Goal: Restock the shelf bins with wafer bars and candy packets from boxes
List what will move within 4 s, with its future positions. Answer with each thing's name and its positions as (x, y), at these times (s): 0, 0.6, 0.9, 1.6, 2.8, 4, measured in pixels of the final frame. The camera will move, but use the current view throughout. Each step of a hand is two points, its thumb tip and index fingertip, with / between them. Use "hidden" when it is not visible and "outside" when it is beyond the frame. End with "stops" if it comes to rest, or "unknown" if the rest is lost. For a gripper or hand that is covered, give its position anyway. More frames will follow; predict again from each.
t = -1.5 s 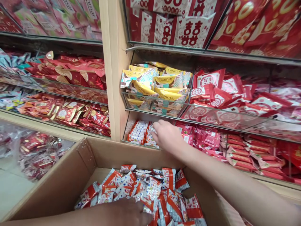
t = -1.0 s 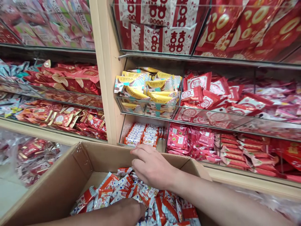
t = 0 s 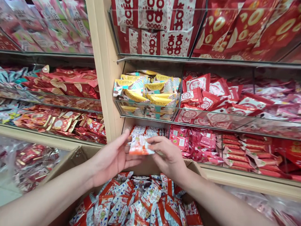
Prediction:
red and white candy packets: (140, 148) (139, 160) (152, 137) hidden hidden hidden
left hand: (134, 135)/(140, 139) (141, 157)/(140, 155) (138, 159)/(141, 155) unknown
right hand: (152, 151)/(149, 151) (146, 156)/(143, 143) (159, 136)/(157, 134) (149, 149)/(150, 143) (145, 141)/(147, 144) (143, 158)/(145, 147)

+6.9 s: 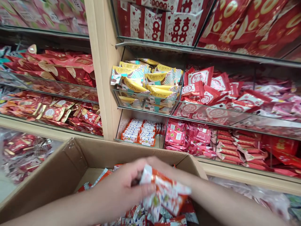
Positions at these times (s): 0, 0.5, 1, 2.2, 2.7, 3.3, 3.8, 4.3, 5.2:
red and white candy packets: (162, 191) (140, 148) (140, 160) hidden hidden hidden hidden hidden hidden
red and white candy packet: hidden hidden hidden hidden hidden (119, 141) (130, 152) (132, 150) (140, 134)
red and white candy packet: hidden hidden hidden hidden (151, 128) (147, 140) (141, 157) (138, 153) (142, 135)
left hand: (155, 189)/(158, 183) (139, 145)/(136, 141) (141, 155)/(139, 163) (148, 176)/(144, 180) unknown
right hand: (136, 178)/(142, 179) (154, 137)/(149, 140) (143, 154)/(147, 146) (137, 124)/(138, 124) (157, 130)/(149, 120) (149, 135)/(146, 136) (144, 139)/(142, 150) (136, 156)/(142, 144) (149, 135)/(143, 132)

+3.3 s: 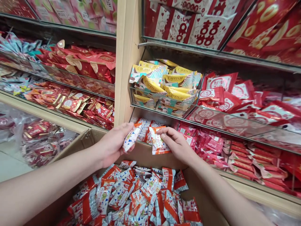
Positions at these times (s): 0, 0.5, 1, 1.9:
red and white candy packet: (132, 137) (143, 149) (145, 147) (152, 132)
red and white candy packet: (159, 140) (153, 155) (151, 151) (154, 134)
left hand: (136, 126)/(137, 131) (149, 137)/(144, 136) (147, 134)/(140, 138) (147, 136)/(142, 130)
right hand: (161, 135)/(157, 135) (158, 138)/(153, 149) (149, 153)/(154, 143) (161, 135)/(155, 131)

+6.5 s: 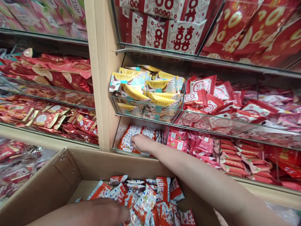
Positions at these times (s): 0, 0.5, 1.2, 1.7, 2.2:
red and white candy packets: hidden hidden outside (144, 166) (146, 165)
right hand: (132, 143)/(134, 145) outside outside/(145, 213) (157, 161)/(157, 158) (162, 156)/(161, 151)

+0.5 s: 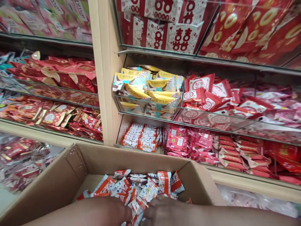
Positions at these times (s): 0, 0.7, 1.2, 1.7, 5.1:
red and white candy packets: hidden (152, 212) (147, 158) (149, 157) hidden
right hand: outside (158, 220)/(148, 198) (159, 154)/(159, 152) (163, 149)/(162, 145) (149, 187)/(150, 185)

